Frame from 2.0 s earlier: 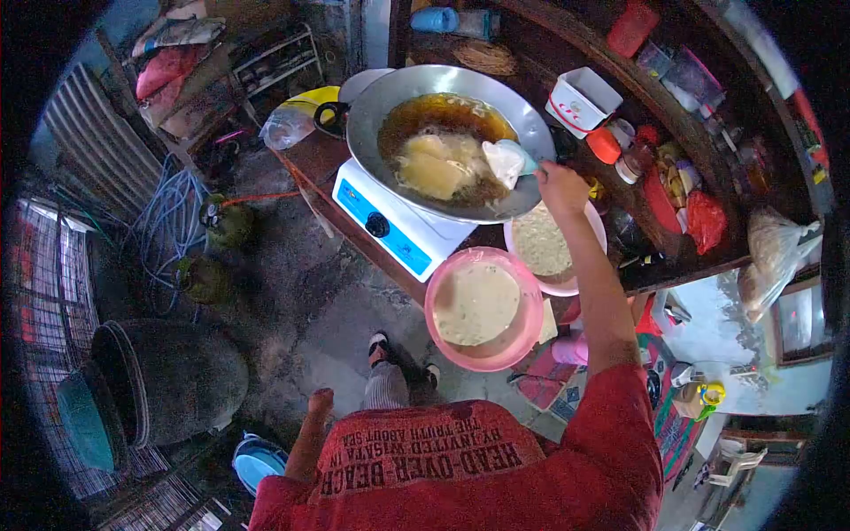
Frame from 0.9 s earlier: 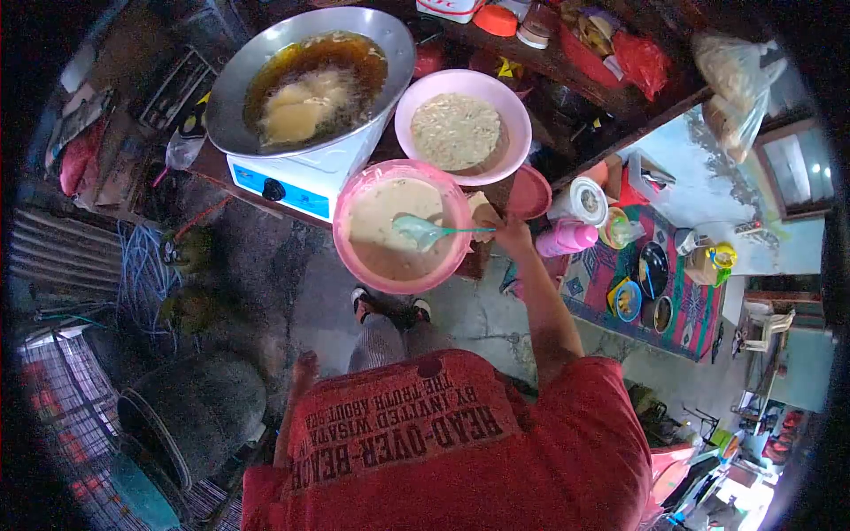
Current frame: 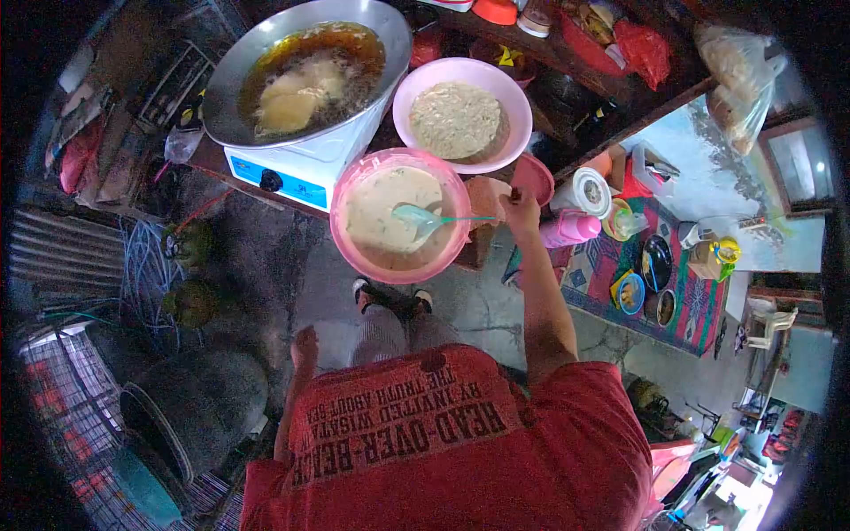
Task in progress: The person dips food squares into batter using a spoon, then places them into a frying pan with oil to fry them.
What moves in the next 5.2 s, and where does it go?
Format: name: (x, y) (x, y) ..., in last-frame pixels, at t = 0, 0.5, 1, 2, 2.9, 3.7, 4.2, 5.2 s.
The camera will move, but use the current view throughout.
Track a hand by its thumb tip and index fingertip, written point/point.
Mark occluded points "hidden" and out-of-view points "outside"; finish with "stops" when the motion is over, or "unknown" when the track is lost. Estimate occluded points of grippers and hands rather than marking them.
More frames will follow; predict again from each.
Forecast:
teal plastic ladle: (417, 218) (417, 218) (417, 218) (417, 218) (407, 194) (420, 195) (430, 204) (392, 216)
pale tempeh square: (489, 196) (496, 195) (534, 183) (392, 186) hidden hidden hidden (358, 195)
pale tempeh square: hidden (480, 205) (480, 205) (328, 272) (348, 207) (380, 206) (389, 193) (378, 229)
left hand: (312, 330)/(312, 333) (501, 279)/(503, 265) (489, 243)/(483, 223) (337, 284)/(342, 278) (346, 219)/(336, 193) (293, 323)/(286, 313) (304, 326)/(301, 319) (328, 368)/(329, 366)
right hand: (503, 199)/(514, 192) (513, 192)/(508, 194) (554, 182)/(556, 177) (427, 184)/(431, 166) (438, 185)/(436, 178) (424, 209)/(429, 197) (452, 208)/(458, 199) (405, 224)/(417, 215)

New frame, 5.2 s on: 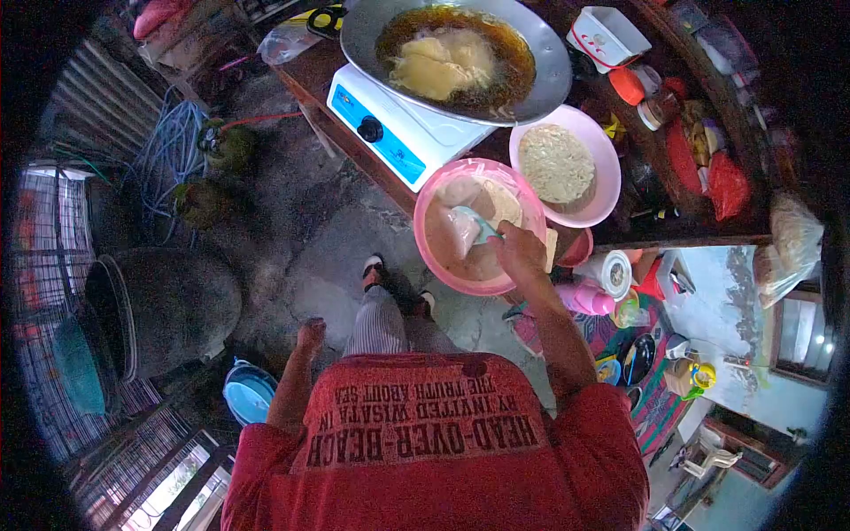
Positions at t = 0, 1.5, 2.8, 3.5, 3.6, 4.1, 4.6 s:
teal plastic ladle: (474, 224) (546, 73) (532, 202) (509, 198) (498, 203) (518, 224) (511, 220)
pale tempeh square: (502, 203) (502, 203) (502, 203) (482, 189) (477, 196) (470, 209) (470, 209)
pale tempeh square: (460, 231) (525, 86) (489, 76) stops
right hand: (491, 240)/(502, 236) (571, 101)/(579, 109) (552, 219)/(559, 214) (521, 214)/(526, 208) (524, 223)/(528, 214) (539, 242)/(550, 233) (528, 236)/(540, 231)

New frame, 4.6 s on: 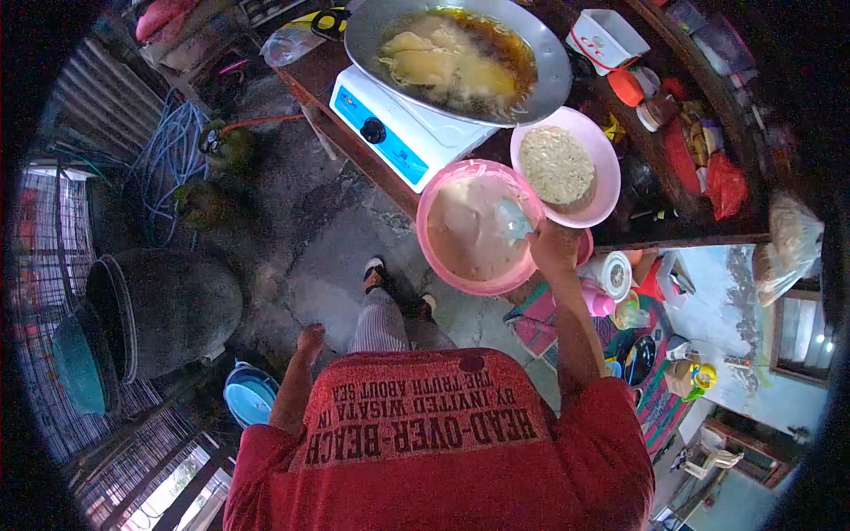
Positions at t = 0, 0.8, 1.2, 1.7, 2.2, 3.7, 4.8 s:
teal plastic ladle: (513, 220) (479, 213) (482, 215) (516, 218) (543, 60) (490, 230) (490, 230)
pale tempeh square: (470, 210) (459, 216) (461, 217) (491, 216) (520, 44) hidden hidden
pale tempeh square: hidden hidden hidden hidden hidden (545, 240) (494, 244)
left hand: (324, 334)/(322, 332) (325, 331)/(326, 330) (323, 332)/(326, 331) (320, 324)/(321, 321) (320, 322)/(321, 317) (313, 327)/(314, 319) (471, 248)/(486, 242)
right hand: (529, 236)/(541, 231) (490, 229)/(502, 227) (492, 233)/(502, 230) (533, 237)/(536, 237) (559, 66)/(564, 78) (548, 256)/(562, 249) (511, 250)/(519, 242)

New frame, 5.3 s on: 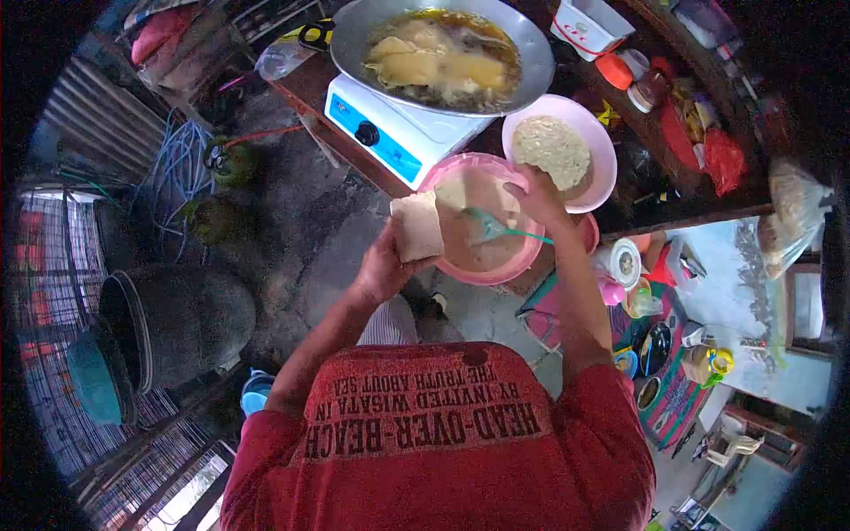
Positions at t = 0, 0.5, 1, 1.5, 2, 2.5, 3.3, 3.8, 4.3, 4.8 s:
teal plastic ladle: (490, 226) (490, 226) (490, 226) (487, 226) (507, 199) (503, 200) (512, 202) (490, 207) (472, 201) (509, 197)
pale tempeh square: (489, 194) (489, 194) (489, 194) (489, 194) (478, 194) (470, 194) (457, 199) (458, 205) (452, 205) (485, 198)
pale tempeh square: (417, 226) (430, 210) (441, 216) (415, 214) (390, 229) (381, 235) (368, 239) (367, 243) (371, 243) (354, 240)
left hand: (424, 237)/(421, 213) (429, 217)/(428, 204) (440, 225)/(422, 203) (416, 217)/(415, 203) (380, 229)/(384, 219) (372, 236)/(377, 226) (360, 241)/(365, 231) (358, 246)/(363, 236) (361, 245)/(365, 236) (344, 244)/(347, 232)
right hand: (510, 182)/(517, 167) (438, 242)/(442, 211) (458, 230)/(456, 224) (513, 233)/(513, 226) (533, 210)/(533, 196) (525, 211)/(529, 208) (542, 227)/(546, 214) (510, 219)/(515, 214) (491, 215)/(496, 212) (541, 219)/(535, 212)

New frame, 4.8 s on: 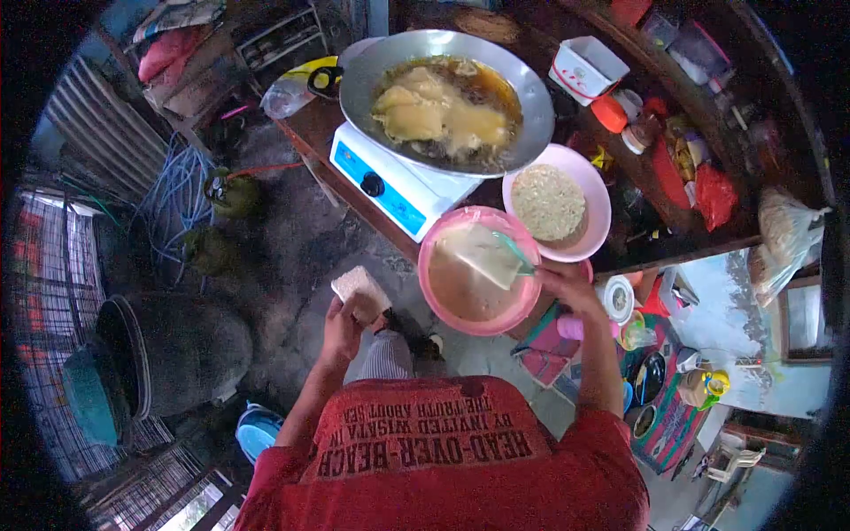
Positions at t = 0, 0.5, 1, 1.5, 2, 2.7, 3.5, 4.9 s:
teal plastic ladle: (509, 250) (510, 78) (484, 50) (507, 250) (495, 273) (495, 273) (495, 273) (500, 262)
pale tempeh square: (487, 256) (485, 72) hidden hidden hidden hidden hidden hidden
pale tempeh square: (361, 293) (333, 278) (339, 279) (394, 258) (409, 288) (454, 289) (471, 276) (479, 264)
left hand: (352, 297)/(355, 284) (324, 279)/(326, 268) (327, 281)/(330, 272) (385, 259)/(395, 250) (418, 270)/(440, 268) (464, 275)/(474, 265) (475, 267)/(485, 256) (406, 267)/(407, 257)
right hand: (540, 274)/(533, 265) (531, 92)/(534, 94) (506, 63)/(510, 60) (547, 268)/(548, 259) (582, 299)/(583, 294) (520, 310)/(526, 296) (554, 299)/(554, 289) (529, 269)/(534, 258)

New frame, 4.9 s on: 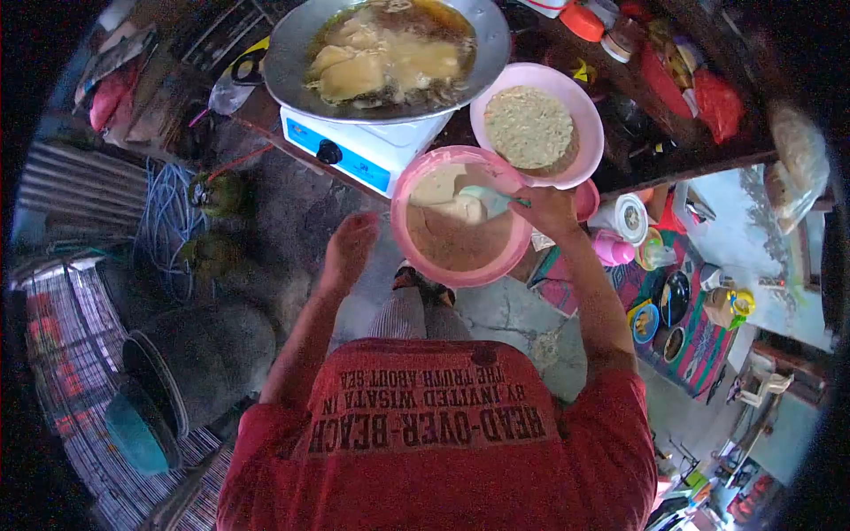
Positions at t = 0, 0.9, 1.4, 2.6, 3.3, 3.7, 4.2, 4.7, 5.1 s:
teal plastic ladle: (483, 202) (454, 206) (452, 198) (455, 201) (518, 153) (474, 23) outside (503, 135) (478, 208)
pale tempeh square: (458, 210) (434, 220) (434, 211) (430, 211) (483, 151) (443, 15) hidden hidden hidden
left hand: (374, 232)/(375, 221) (349, 323)/(348, 319) (345, 353)/(345, 354) (352, 350)/(353, 345) (337, 331)/(338, 331) (331, 326)/(337, 326) (337, 344)/(335, 339) (341, 343)/(341, 339) (337, 338)/(335, 331)
right hand: (515, 206)/(519, 193) (476, 215)/(481, 206) (493, 211)/(493, 197) (473, 213)/(479, 208) (555, 167)/(552, 163) (489, 20)/(502, 21) outside (557, 157)/(553, 155) (547, 215)/(562, 206)

